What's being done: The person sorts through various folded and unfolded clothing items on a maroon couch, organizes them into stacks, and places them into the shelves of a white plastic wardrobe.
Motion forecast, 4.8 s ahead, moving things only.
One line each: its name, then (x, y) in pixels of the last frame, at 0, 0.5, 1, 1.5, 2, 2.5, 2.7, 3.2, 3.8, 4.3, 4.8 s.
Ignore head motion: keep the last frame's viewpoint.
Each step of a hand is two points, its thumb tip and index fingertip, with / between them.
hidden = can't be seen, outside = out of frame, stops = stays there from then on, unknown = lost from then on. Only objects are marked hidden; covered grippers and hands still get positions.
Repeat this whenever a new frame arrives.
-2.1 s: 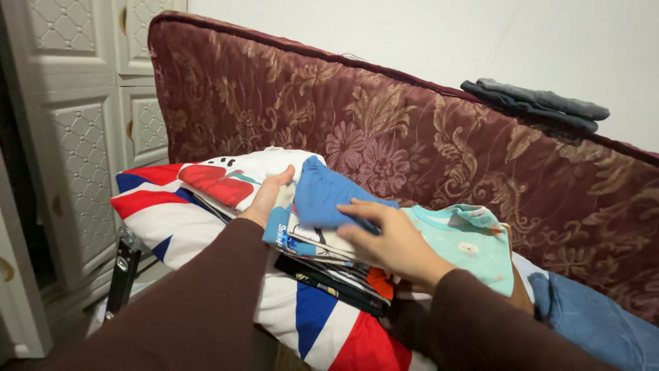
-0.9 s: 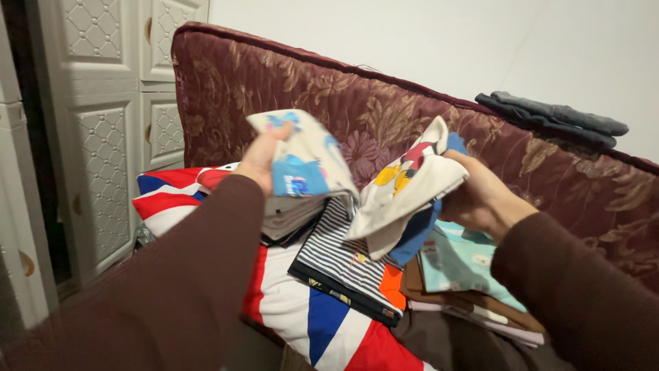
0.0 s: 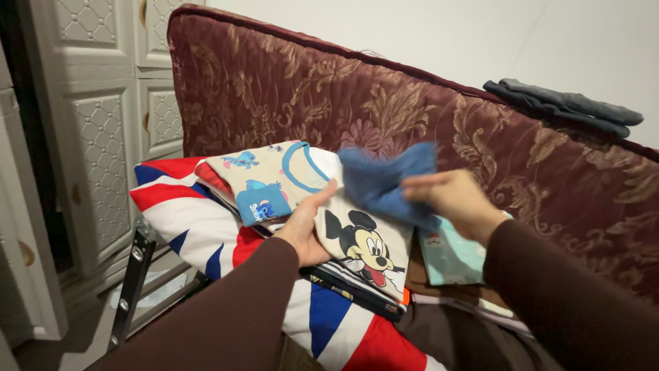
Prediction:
folded blue shorts: (386, 183) (418, 184) (381, 209) (483, 119) (584, 65) (577, 67) (583, 65) outside stops
left hand: (323, 184)/(355, 199) (353, 218)/(365, 226) (351, 154)/(369, 173) (398, 82)/(427, 95) (511, 48)/(503, 44) (485, 55)/(475, 36) (480, 53)/(464, 43) (421, 109)/(422, 109) (381, 176)/(349, 159) (638, 262)/(597, 219) (597, 309)/(574, 275)
right hand: (405, 198)/(398, 186) (441, 165)/(423, 145) (394, 192)/(393, 181) (470, 143)/(462, 146) (608, 76)/(641, 62) (590, 96)/(606, 90) (594, 89)/(620, 78) (504, 142)/(516, 122) (476, 242)/(485, 215) outside outside

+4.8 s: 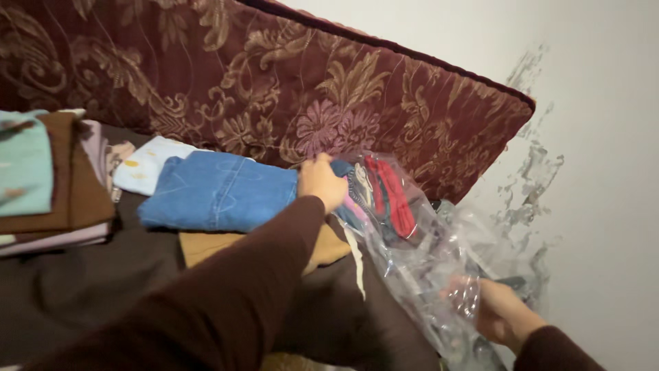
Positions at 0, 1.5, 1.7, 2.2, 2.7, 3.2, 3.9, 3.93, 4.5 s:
clear plastic bag: (417, 242) (346, 164) (350, 166) (350, 178) (363, 190) (407, 192) stops
folded cream pants: (364, 188) (337, 152) (341, 159) (352, 175) (433, 208) (477, 113) (210, 54) (200, 53) (205, 27)
beige Stitch print shorts: hidden hidden hidden hidden hidden hidden outside outside (147, 53)
red printed T-shirt: (376, 185) hidden hidden hidden (455, 230) (503, 153) (157, 89) (146, 87) (180, 102)
folded teal garment: hidden hidden hidden hidden (454, 249) (506, 188) (135, 118) (126, 115) (172, 122)
red printed T-shirt: (396, 201) (350, 141) (355, 148) (367, 160) (476, 272) (509, 209) (209, 178) (200, 176) (215, 175)
left hand: (345, 179)/(333, 158) (326, 138)/(324, 146) (328, 141)/(330, 146) (312, 142)/(312, 146) (416, 183)/(414, 180) (391, 178)/(396, 193) (118, 75)/(177, 87) (101, 74)/(162, 86) (109, 80)/(179, 85)
right hand: (463, 282)/(453, 279) (349, 190)/(370, 172) (349, 187)/(367, 172) (372, 202)/(381, 191) (475, 218)/(459, 231) (537, 128)/(502, 137) (271, 109)/(264, 124) (257, 109)/(259, 124) (239, 41)/(233, 51)

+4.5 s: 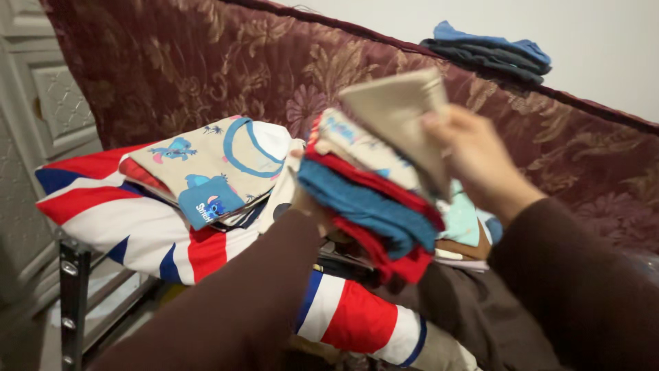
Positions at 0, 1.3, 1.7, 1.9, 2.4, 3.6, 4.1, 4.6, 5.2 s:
folded cream pants: (402, 113) (553, 187) (576, 179) (491, 294) (515, 341) (567, 301) (575, 312) outside outside
folded denim jeans: hidden (567, 274) (492, 204) (443, 173) (532, 274) (580, 186) (529, 221) (548, 226) (548, 226)
beige Stitch print shorts: (360, 146) (544, 229) (544, 229) (544, 229) (544, 229) (544, 229) (544, 229) (544, 229) (445, 153)
red printed T-shirt: (371, 185) (530, 266) (530, 266) (530, 266) (530, 266) (530, 266) (530, 266) (530, 266) (428, 171)
folded teal garment: (366, 208) (506, 280) (506, 280) (506, 280) (506, 280) (506, 280) (506, 280) (506, 280) (426, 199)
red printed T-shirt: (386, 258) (361, 265) (361, 265) (361, 265) (361, 265) (361, 265) (361, 265) (361, 265) (399, 235)
left hand: (300, 151)/(351, 154) (508, 248)/(512, 211) (455, 215)/(430, 207) (416, 179)/(390, 178) (543, 338)/(515, 262) (484, 272)/(458, 244) (469, 276)/(457, 269) (338, 143)/(330, 160) (318, 158)/(327, 186)
right hand: (431, 124)/(418, 131) (582, 176)/(569, 165) (601, 236)/(598, 202) (508, 337)/(482, 280) (577, 272)/(542, 281) (622, 196)/(583, 208) (555, 227)/(532, 232) (461, 172)/(476, 144) (403, 190)/(404, 162)

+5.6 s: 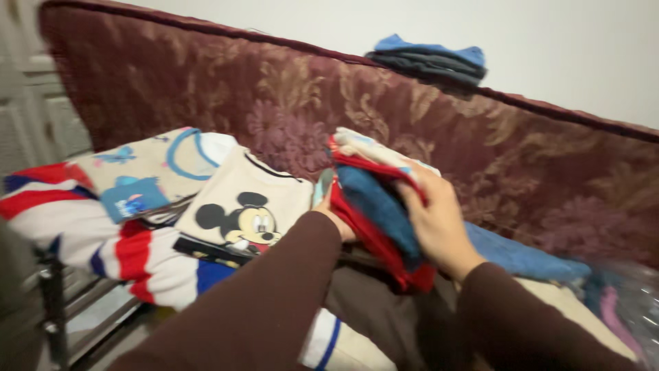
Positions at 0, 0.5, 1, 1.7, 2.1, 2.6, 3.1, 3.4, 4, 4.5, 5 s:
beige Stitch print shorts: (381, 151) (217, 98) (160, 45) (106, 156) stops
folded peach garment: hidden (226, 115) outside outside outside outside (155, 40) (292, 111) (470, 170) (384, 205) (384, 205)
red printed T-shirt: (371, 168) (266, 139) (19, 139) outside outside outside (144, 90) (226, 134) (218, 111) (234, 149) (267, 120)
folded teal garment: (379, 211) (284, 179) (23, 174) (3, 170) outside (33, 131) (216, 152) (281, 187) (277, 162) (292, 200) (239, 175)
red printed T-shirt: (376, 242) (298, 210) (58, 203) (12, 194) outside outside (190, 172) (259, 207) (256, 179) (270, 219) (219, 207)
left hand: (337, 169)/(363, 169) (296, 149)/(299, 132) outside outside outside outside/(68, 52) (190, 67)/(243, 68) (266, 127)/(302, 129) (214, 129)/(238, 119) (211, 158)/(256, 144) (173, 134)/(238, 134)
right hand: (401, 181)/(398, 163) (279, 127)/(290, 120) (210, 21)/(215, 26) outside/(8, 76) outside (55, 0)/(84, 42) (229, 78)/(230, 81) (327, 138)/(326, 136) (477, 187)/(476, 181) (305, 168)/(318, 146) (321, 128)/(317, 128)

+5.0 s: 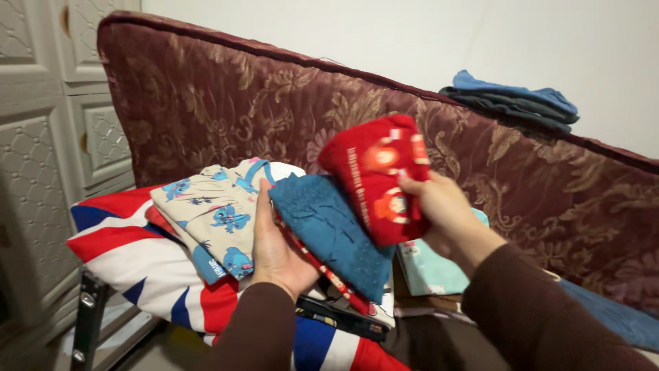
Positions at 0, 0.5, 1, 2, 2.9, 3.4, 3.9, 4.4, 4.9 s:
red printed T-shirt: (379, 177) (342, 193) (467, 119) hidden (547, 269) (563, 302) (598, 284) (621, 197) (420, 164)
folded teal garment: (332, 232) (312, 217) (448, 159) hidden (516, 286) stops
red printed T-shirt: (329, 276) (292, 235) (447, 200) (540, 251) (469, 245) (465, 287) (481, 290) (590, 301) (590, 301)
left hand: (252, 182)/(314, 179) (293, 184)/(326, 184) (379, 138)/(427, 119) (438, 175)/(469, 197) (386, 165)/(409, 182) (402, 213)/(423, 231) (401, 207)/(429, 221) (452, 187)/(446, 199) (382, 112)/(407, 131)
right hand: (402, 175)/(392, 173) (316, 232)/(320, 193) (472, 166)/(459, 136) (532, 219)/(519, 196) (538, 282)/(540, 256) (553, 366)/(540, 331) (615, 295)/(604, 283) (649, 166)/(636, 167) (459, 175)/(447, 168)

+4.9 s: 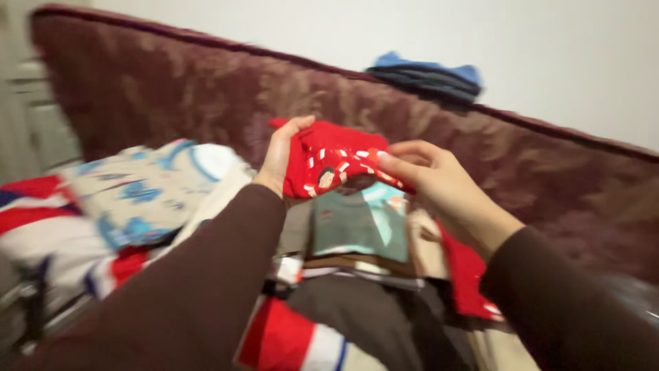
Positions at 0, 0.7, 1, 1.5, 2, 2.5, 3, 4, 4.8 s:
clear plastic bag: (642, 336) (642, 336) (642, 336) (642, 336) (642, 336) (557, 351) (512, 290) (485, 252) (479, 247)
red printed T-shirt: (340, 160) (309, 206) (305, 231) (299, 241) (265, 261) hidden hidden hidden hidden
bundle of dark and striped clothes: (583, 309) (583, 309) (583, 309) (583, 309) (583, 309) (583, 309) (583, 309) (412, 216) (430, 195)
left hand: (309, 113)/(337, 130) (286, 180)/(285, 175) (283, 199)/(287, 199) (266, 183)/(263, 183) (410, 216)/(392, 196) (456, 229)/(452, 214) (453, 227)/(455, 236) (426, 226)/(421, 238) (441, 211)/(450, 217)
right hand: (375, 168)/(369, 162) (344, 233)/(350, 231) (342, 246)/(342, 244) (336, 255)/(356, 235) (594, 287)/(617, 280) outside (506, 241)/(494, 254) (458, 253)/(464, 246) (474, 225)/(485, 215)

